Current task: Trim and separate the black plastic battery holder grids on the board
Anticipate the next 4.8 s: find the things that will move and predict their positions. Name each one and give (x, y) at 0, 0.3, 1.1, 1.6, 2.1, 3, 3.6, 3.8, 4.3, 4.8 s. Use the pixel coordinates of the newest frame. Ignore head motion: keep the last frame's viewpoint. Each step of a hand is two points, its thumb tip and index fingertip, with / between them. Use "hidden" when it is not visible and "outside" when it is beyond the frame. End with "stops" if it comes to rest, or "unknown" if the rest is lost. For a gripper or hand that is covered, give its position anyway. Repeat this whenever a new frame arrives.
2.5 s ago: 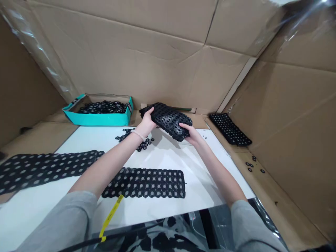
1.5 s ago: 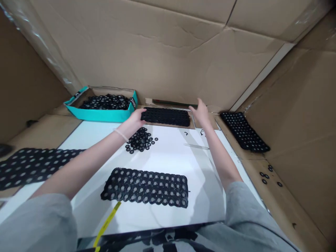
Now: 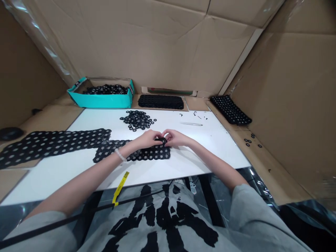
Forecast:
black ring grid sheet: (133, 150) (135, 148) (137, 148) (136, 147) (136, 149) (139, 149) (140, 149) (140, 149) (145, 147) (147, 146)
left hand: (164, 143)/(164, 141) (164, 136)/(162, 134) (149, 127)/(149, 122) (149, 125)/(151, 126) (159, 141)/(157, 139) (157, 139)/(157, 140) (158, 138)/(156, 136) (159, 142)/(155, 139) (145, 124)/(146, 122) (158, 138)/(156, 136)
right hand: (166, 146)/(163, 138) (163, 137)/(166, 136) (160, 137)/(162, 136) (159, 137)/(163, 138) (158, 138)/(159, 139) (160, 138)/(159, 139) (159, 139)/(159, 140) (157, 139)/(157, 140) (160, 141)/(160, 140) (162, 136)/(158, 135)

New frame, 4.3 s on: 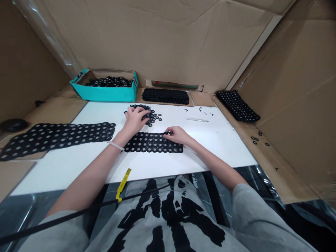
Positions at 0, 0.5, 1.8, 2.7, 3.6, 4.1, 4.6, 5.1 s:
black ring grid sheet: (149, 142) (151, 140) (154, 139) (159, 141) (161, 143) stops
left hand: (150, 118)/(150, 116) (163, 133)/(160, 131) (162, 134)/(161, 132) (143, 116)/(143, 114) (146, 116)/(147, 114) (140, 121)/(138, 121) (144, 119)/(144, 117) (159, 120)/(159, 119)
right hand: (165, 136)/(165, 135) (166, 131)/(163, 130) (169, 132)/(163, 133) (175, 135)/(169, 139) stops

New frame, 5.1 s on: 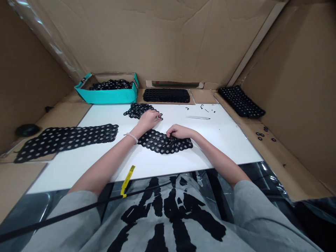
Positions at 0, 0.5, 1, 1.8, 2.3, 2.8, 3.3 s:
black ring grid sheet: (163, 143) (163, 140) (161, 137) (160, 134) (161, 134) (162, 134) (163, 132)
left hand: (159, 119)/(160, 118) (166, 123)/(166, 125) (166, 133)/(161, 131) (153, 119)/(153, 120) (161, 129)/(159, 127) (161, 126)/(162, 126) (155, 119)/(155, 117)
right hand: (174, 135)/(169, 140) (178, 131)/(168, 136) (166, 128)/(165, 130) (164, 128)/(166, 131) (163, 125)/(161, 125) (165, 126)/(161, 126) (169, 126)/(163, 126)

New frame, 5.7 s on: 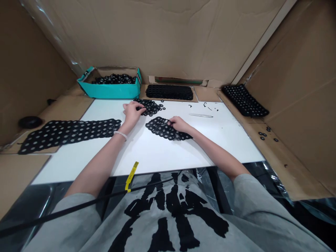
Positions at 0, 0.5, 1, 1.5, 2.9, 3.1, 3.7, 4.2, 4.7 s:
black ring grid sheet: (167, 130) (172, 133) (172, 136) (172, 133) stops
left hand: (147, 108)/(147, 108) (163, 125)/(163, 124) (167, 128)/(164, 124) (155, 113)/(155, 112) (152, 110)/(152, 112) (150, 109)/(150, 105) (156, 112)/(154, 116) (160, 116)/(160, 111) (150, 108)/(151, 110)
right hand: (173, 125)/(168, 128) (175, 123)/(168, 127) (169, 126)/(169, 127) (171, 124)/(167, 125) (172, 124)/(164, 121) (172, 124)/(164, 121) (172, 124)/(168, 126) (173, 124)/(165, 121) (171, 121)/(169, 123)

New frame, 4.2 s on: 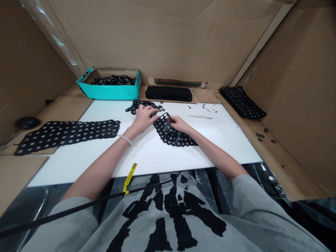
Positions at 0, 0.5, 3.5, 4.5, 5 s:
left hand: (159, 117)/(159, 112) (150, 110)/(151, 112) unknown
right hand: (172, 125)/(165, 122) (171, 122)/(168, 125) (171, 113)/(176, 117) (166, 124)/(167, 125) (166, 125)/(168, 126)

